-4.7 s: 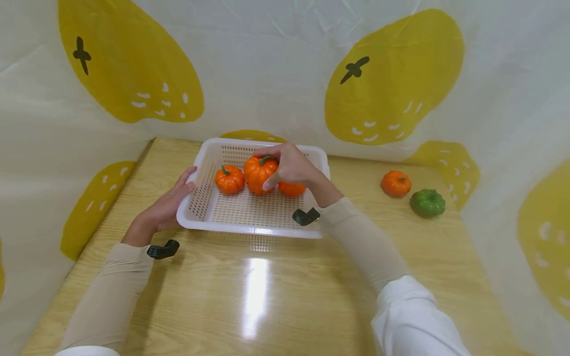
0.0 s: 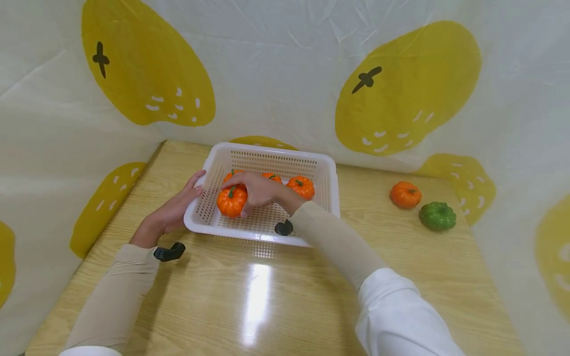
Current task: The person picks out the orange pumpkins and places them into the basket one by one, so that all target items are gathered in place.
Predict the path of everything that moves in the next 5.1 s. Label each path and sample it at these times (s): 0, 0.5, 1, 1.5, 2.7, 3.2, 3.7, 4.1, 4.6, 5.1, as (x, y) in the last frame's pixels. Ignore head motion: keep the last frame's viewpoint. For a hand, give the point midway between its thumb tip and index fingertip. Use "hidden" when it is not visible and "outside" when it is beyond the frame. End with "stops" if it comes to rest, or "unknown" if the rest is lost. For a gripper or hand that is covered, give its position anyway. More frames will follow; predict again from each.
small orange pumpkin: (232, 201) (231, 203) (229, 206) (229, 208) (228, 209) (228, 210) stops
right hand: (236, 202) (236, 204) (234, 207) (234, 209) (234, 209) (234, 210) (234, 209) (239, 194) (279, 164) (337, 149)

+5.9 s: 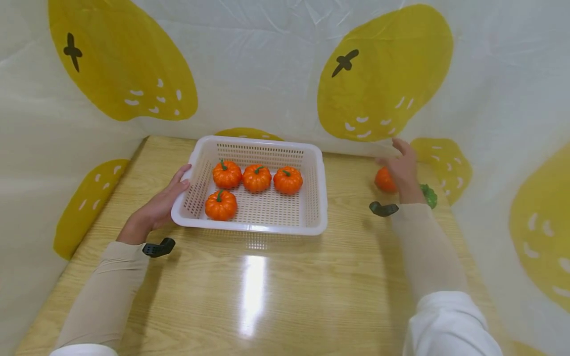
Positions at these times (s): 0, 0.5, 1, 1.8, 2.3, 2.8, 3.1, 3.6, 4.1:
small orange pumpkin: (387, 179) (386, 179) (387, 177) (376, 170) (369, 166) (359, 159) (354, 157) (346, 156) (338, 155)
right hand: (392, 148) (399, 165) (390, 171) (379, 166) (372, 163) (362, 157) (357, 155) (349, 154) (340, 154)

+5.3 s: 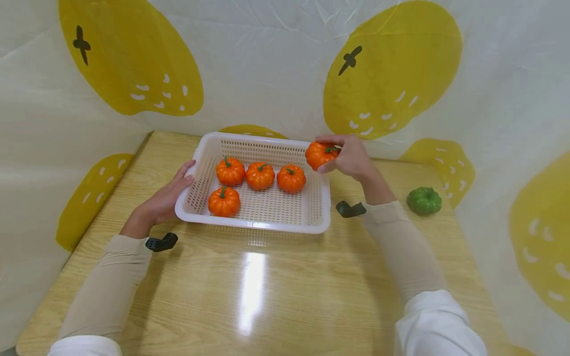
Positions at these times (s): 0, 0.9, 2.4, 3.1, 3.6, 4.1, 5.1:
small orange pumpkin: (322, 155) (307, 165) (300, 189) (297, 192) (294, 195) (293, 197) (289, 205)
right hand: (322, 156) (310, 167) (303, 194) (300, 197) (296, 200) (297, 202) (293, 210)

